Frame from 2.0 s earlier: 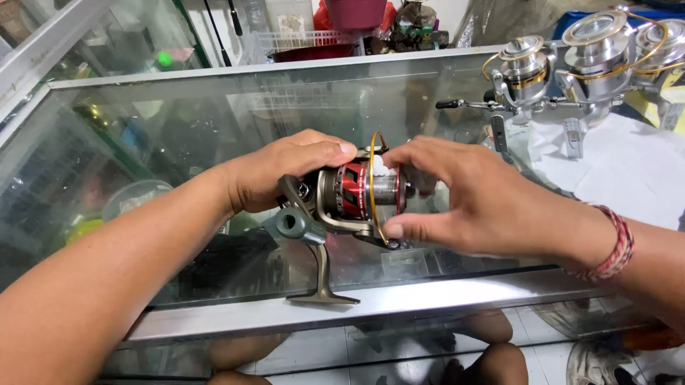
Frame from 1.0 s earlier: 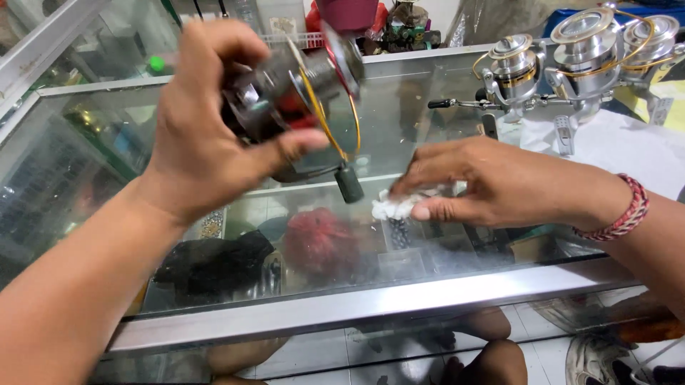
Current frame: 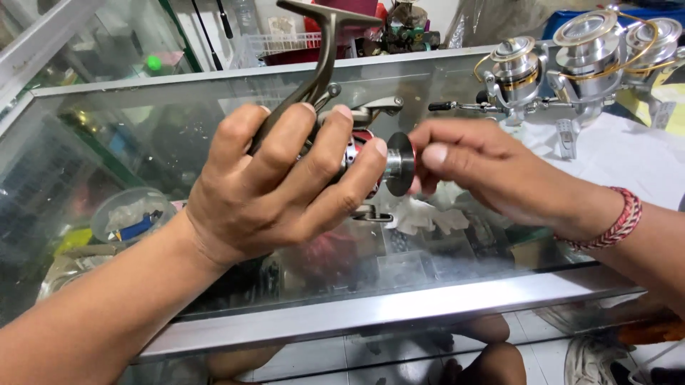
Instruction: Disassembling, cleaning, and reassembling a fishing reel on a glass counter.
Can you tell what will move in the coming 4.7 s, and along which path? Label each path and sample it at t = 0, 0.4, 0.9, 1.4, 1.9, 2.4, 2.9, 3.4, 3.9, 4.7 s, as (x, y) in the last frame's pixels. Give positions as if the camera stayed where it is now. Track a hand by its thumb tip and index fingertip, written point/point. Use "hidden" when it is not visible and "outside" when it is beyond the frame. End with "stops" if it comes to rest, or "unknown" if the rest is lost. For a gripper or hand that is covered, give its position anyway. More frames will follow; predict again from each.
red and gray fishing reel: (337, 158) (341, 163) (346, 173) (337, 158) (347, 160) (346, 160) (334, 149) (359, 166) (359, 171) (345, 152)
crumpled white tissue: (426, 216) (426, 216) (426, 216) (426, 216) (426, 216) (426, 216) (423, 141) (418, 152) (403, 152) (435, 136)
left hand: (358, 148)/(372, 144) (370, 147)/(374, 145) (367, 154)/(381, 153) (373, 144)/(372, 134) (387, 153)/(383, 137) (371, 139)/(379, 132) (361, 117)/(359, 121) (387, 153)/(386, 138) (381, 153)/(387, 142) (362, 118)/(362, 112)
right hand: (424, 158)/(400, 174) (423, 173)/(423, 161) (418, 172)/(411, 147) (413, 194)/(420, 120) (436, 190)/(437, 119) (414, 211)/(443, 118) (432, 146)/(432, 132) (443, 141)/(450, 155) (407, 182)/(405, 170) (441, 152)/(450, 147)

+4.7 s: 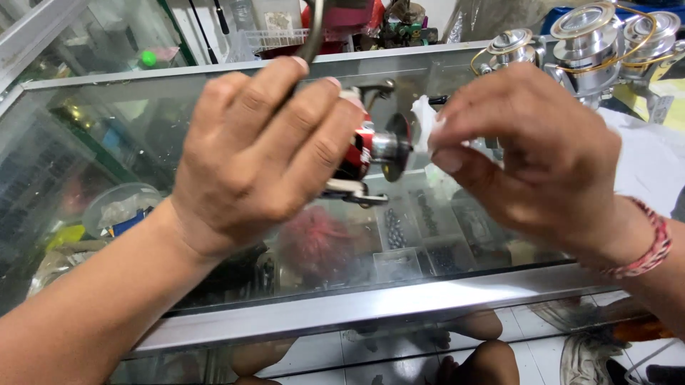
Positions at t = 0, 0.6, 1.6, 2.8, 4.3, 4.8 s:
crumpled white tissue: (426, 128) hidden (398, 214) stops
left hand: (352, 109)/(352, 103) (351, 126)/(354, 121) (351, 110)/(347, 109) (336, 119)/(350, 106) (339, 130)/(341, 99) (346, 134)/(347, 105)
right hand: (434, 146)/(442, 140) (413, 162)/(411, 180) (416, 148)/(402, 163) (439, 122)/(433, 101) (407, 151)/(404, 128) (401, 206)/(422, 125)

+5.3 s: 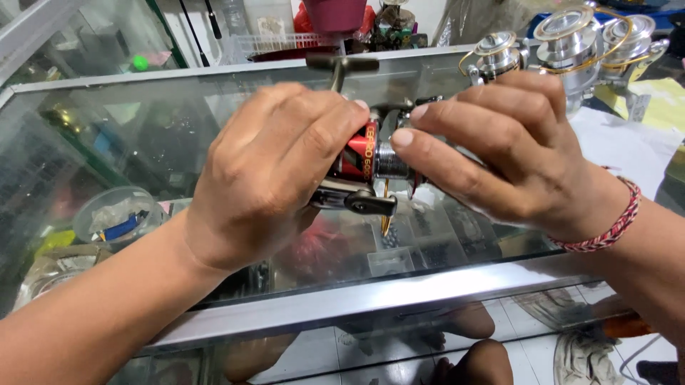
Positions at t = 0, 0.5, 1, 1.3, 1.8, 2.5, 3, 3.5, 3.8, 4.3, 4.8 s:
red and gray fishing reel: (342, 155) (330, 150) (319, 191) (329, 172) (336, 173) (336, 177) (336, 180) (335, 182) stops
crumpled white tissue: (423, 201) hidden hidden hidden hidden (408, 147) (397, 140) (383, 157) (393, 150) (434, 157) (434, 157)
left hand: (347, 128)/(360, 113) (327, 138)/(349, 106) (328, 182)/(351, 172) (337, 136)/(369, 164) (344, 132)/(351, 179) (348, 143)/(352, 179) (350, 145)/(342, 178) (352, 150)/(342, 179) (349, 152)/(347, 179) (351, 149)/(356, 181) (351, 152)/(344, 183)
right hand: (420, 132)/(403, 131) (391, 178)/(400, 143) (392, 196)/(388, 170) (408, 161)/(415, 165) (406, 157)/(408, 178) (417, 168)/(405, 158) (402, 152)/(386, 149) (396, 181)/(376, 178) (402, 146)/(390, 190) (488, 236)/(481, 257) (498, 336)/(478, 334)

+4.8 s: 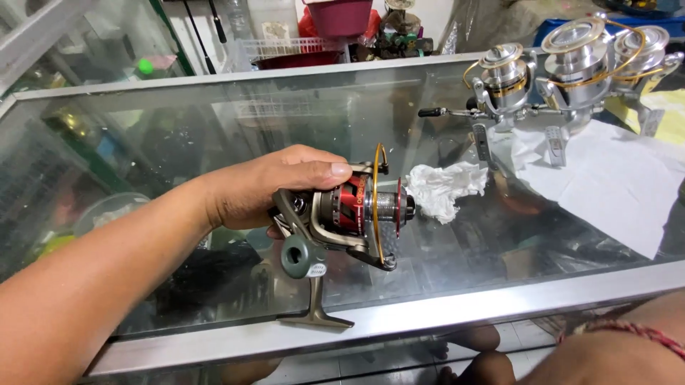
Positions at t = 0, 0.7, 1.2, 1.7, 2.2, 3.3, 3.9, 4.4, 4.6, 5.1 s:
red and gray fishing reel: (334, 207) (331, 205) (330, 206) (329, 205) (331, 208) (334, 203) (334, 206) (326, 185) (327, 117) (359, 107)
crumpled white tissue: (444, 187) (421, 163) (434, 219) stops
left hand: (348, 173)/(341, 204) (346, 172)/(355, 205) (346, 174)/(349, 204) (347, 171)/(355, 203) (347, 177)/(365, 203) (344, 168)/(345, 204) (349, 168)/(350, 207) (333, 143)/(340, 187) (280, 78)/(346, 60) (160, 143)/(206, 159)
right hand: outside (439, 173)/(425, 160) (417, 208)/(404, 207) (428, 203)/(421, 205) (425, 221)/(428, 235) (424, 210)/(427, 201) (416, 228)/(407, 176) (423, 202)/(401, 146) (467, 190)/(429, 177) (445, 209)/(425, 222)

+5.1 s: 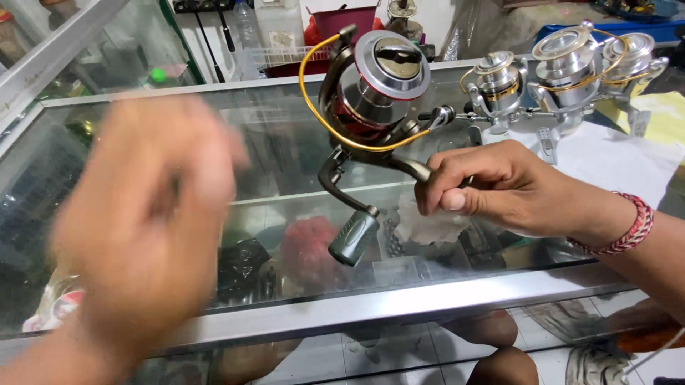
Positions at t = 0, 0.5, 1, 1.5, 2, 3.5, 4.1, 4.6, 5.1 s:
red and gray fishing reel: (366, 112) (358, 130) (342, 172) (285, 130) (347, 200) (351, 201) (347, 192) (357, 199) (312, 180)
left hand: (207, 143)/(239, 157) (232, 186)/(247, 163) (353, 234)/(361, 119) (321, 156)/(268, 90) (335, 209)/(375, 210) (363, 207)/(373, 209) (359, 191)/(368, 196) (366, 185)/(365, 190) (323, 197)/(344, 166)
right hand: (444, 202)/(427, 215) (434, 209)/(417, 219) (430, 226)/(414, 226) (418, 231)/(397, 204) (415, 230)/(424, 228) (425, 198)/(418, 229) (424, 208)/(422, 221) (413, 233)/(441, 173) (427, 199)/(445, 143)

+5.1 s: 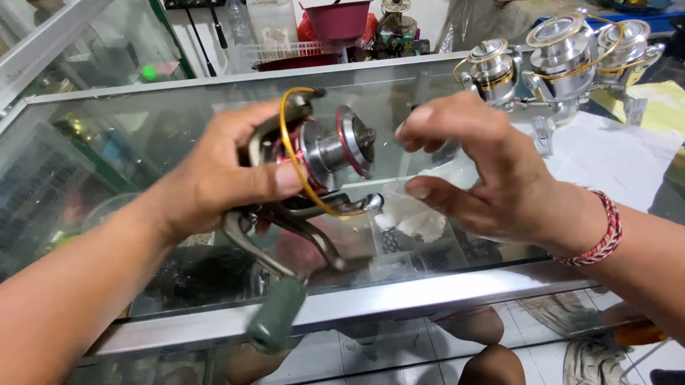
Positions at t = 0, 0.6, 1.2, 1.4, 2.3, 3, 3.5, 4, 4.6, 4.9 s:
red and gray fishing reel: (289, 166) (312, 196) (318, 195) (322, 196) (320, 196) stops
left hand: (297, 181)/(324, 153) (338, 163)/(354, 197) (342, 152)/(349, 188) (340, 151)/(343, 166) (343, 151)/(349, 182) (341, 150)/(341, 187) (344, 153)/(349, 201) (342, 152)/(346, 196) (344, 152)/(338, 197) (344, 152)/(346, 201)
right hand: (410, 186)/(425, 123) (403, 182)/(396, 169) (410, 180)/(419, 199) (421, 178)/(410, 186) (397, 205)/(406, 185) (389, 234)/(380, 168) (405, 197)/(401, 173) (409, 200)/(410, 205) (389, 230)/(382, 195) (401, 202)/(398, 176)

